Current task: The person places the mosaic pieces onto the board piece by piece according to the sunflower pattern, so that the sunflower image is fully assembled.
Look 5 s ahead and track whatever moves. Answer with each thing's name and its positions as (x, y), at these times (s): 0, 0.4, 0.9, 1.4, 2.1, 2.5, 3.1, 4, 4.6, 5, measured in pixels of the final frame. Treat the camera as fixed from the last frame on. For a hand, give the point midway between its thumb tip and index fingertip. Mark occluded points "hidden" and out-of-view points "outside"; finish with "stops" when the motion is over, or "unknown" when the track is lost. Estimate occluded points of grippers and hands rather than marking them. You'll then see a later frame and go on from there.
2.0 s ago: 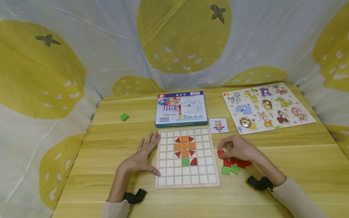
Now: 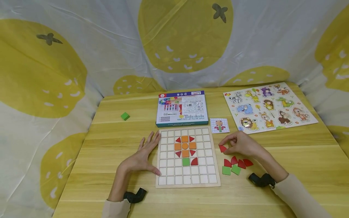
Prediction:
red quarter-circle mosaic piece: (222, 148) (222, 148) (222, 149) (219, 149) (216, 150) (202, 160) stops
right hand: (219, 150) (218, 150) (218, 150) (215, 150) (211, 152) (198, 162) stops

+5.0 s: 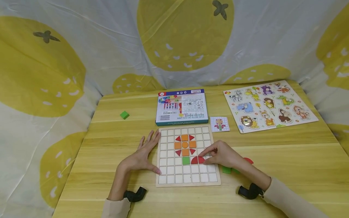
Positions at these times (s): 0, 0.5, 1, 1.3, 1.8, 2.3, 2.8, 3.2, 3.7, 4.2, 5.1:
red quarter-circle mosaic piece: (227, 162) (227, 162) (227, 156) (226, 152) (227, 151) (227, 150) (200, 165) (195, 168) stops
green square mosaic piece: (226, 170) (226, 170) (226, 170) (226, 170) (226, 170) (226, 170) hidden hidden hidden hidden (225, 159)
right hand: (198, 160) (217, 157) (222, 154) (222, 154) (223, 154) (220, 153) (194, 168) (190, 170) (190, 170) (191, 167) (219, 161)

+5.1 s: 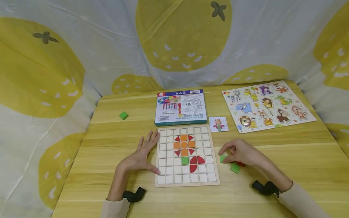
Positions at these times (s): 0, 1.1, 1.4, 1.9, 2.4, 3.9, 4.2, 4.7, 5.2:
green square mosaic piece: (224, 159) (208, 156) (189, 170) (187, 170) stops
green square mosaic piece: (235, 168) (235, 168) (235, 168) (235, 168) (235, 168) (235, 167) (230, 161) (229, 162) (215, 163)
right hand: (218, 161) (205, 158) (188, 172) (184, 172) (182, 171) (230, 170) (227, 163) (227, 164) (213, 165)

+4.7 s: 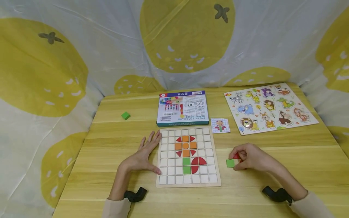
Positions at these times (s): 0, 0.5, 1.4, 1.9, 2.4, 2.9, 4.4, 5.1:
green square mosaic piece: (230, 163) (217, 164) (190, 179) stops
red quarter-circle mosaic piece: (237, 156) (237, 156) (237, 156) (237, 156) (237, 156) (237, 156) (227, 153) (225, 151)
right hand: (229, 165) (214, 166) (186, 182) (184, 182) (182, 182) (191, 172) (223, 154) (219, 153)

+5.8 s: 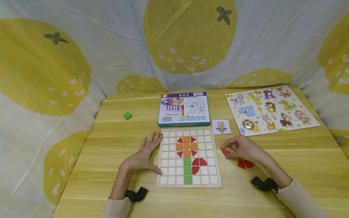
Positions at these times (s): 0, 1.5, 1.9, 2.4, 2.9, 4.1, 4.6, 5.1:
red quarter-circle mosaic piece: (226, 153) (188, 163) (180, 161) stops
red quarter-circle mosaic piece: (242, 164) (242, 164) (242, 164) (242, 164) (242, 164) (242, 164) (230, 155) (226, 154)
right hand: (219, 154) (183, 165) (175, 164) (175, 163) (174, 163) (238, 164) (226, 157) (222, 155)

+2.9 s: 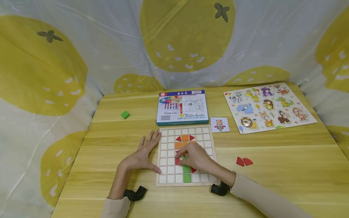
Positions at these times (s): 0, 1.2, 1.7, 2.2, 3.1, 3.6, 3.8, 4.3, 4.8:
red quarter-circle mosaic piece: (240, 162) (240, 162) (229, 153) (225, 152) (214, 148) (175, 160) (172, 162) stops
right hand: (173, 162) (237, 162) (224, 155) (221, 153) (211, 151) (172, 162) (169, 164) stops

